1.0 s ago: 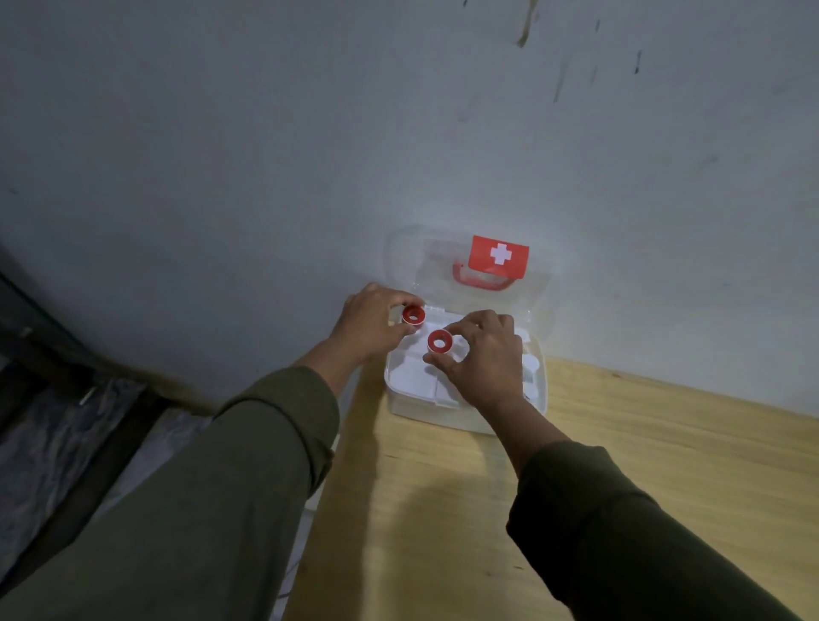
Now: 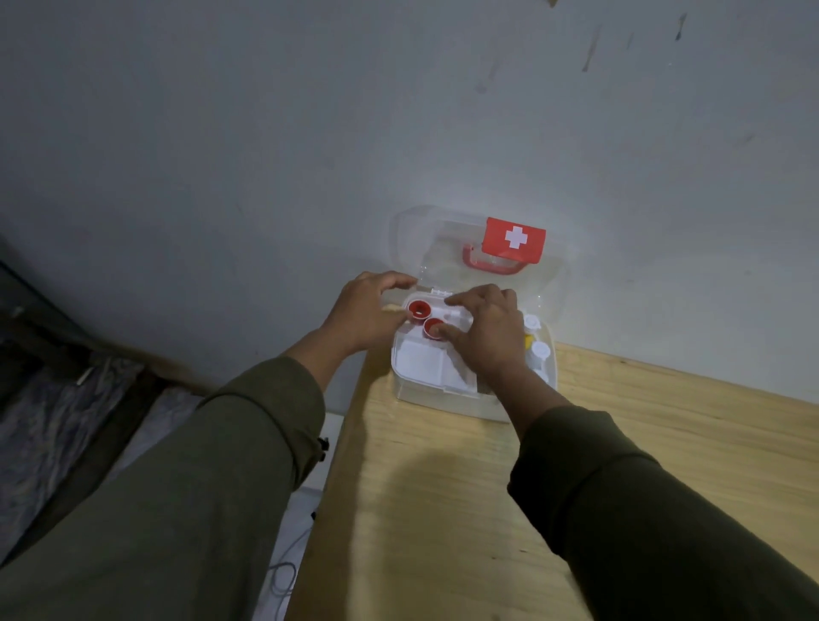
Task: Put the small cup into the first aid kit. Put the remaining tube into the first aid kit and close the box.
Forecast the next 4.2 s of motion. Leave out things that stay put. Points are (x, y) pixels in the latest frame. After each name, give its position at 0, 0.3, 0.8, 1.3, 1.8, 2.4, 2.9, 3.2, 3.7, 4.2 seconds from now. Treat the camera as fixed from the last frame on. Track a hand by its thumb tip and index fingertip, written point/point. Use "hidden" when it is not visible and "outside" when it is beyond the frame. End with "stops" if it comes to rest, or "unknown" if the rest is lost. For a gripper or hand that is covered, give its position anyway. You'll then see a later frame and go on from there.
short white tube: hidden (600, 591) (600, 591) (602, 589) (549, 500) (422, 349) (418, 349) (419, 352) stops
long white tube: hidden hidden (659, 618) (646, 594) (644, 489) (490, 342) (466, 337) (459, 342) (462, 351) (462, 351)
left hand: (414, 310)/(414, 277) (403, 312)/(397, 282) (549, 522)/(516, 487) outside/(601, 558) (580, 537)/(549, 467) (433, 379)/(430, 315) (428, 370)/(425, 320) (428, 371)/(420, 319) (418, 205)/(412, 191) (433, 230)/(425, 221)
right hand: (434, 318)/(450, 297) (489, 327)/(503, 301) (638, 524)/(645, 495) (641, 603)/(643, 579) (637, 498)/(640, 483) (484, 349)/(499, 346) (457, 336)/(485, 329) (463, 328)/(488, 329) (586, 242)/(618, 218) (577, 259)/(563, 261)

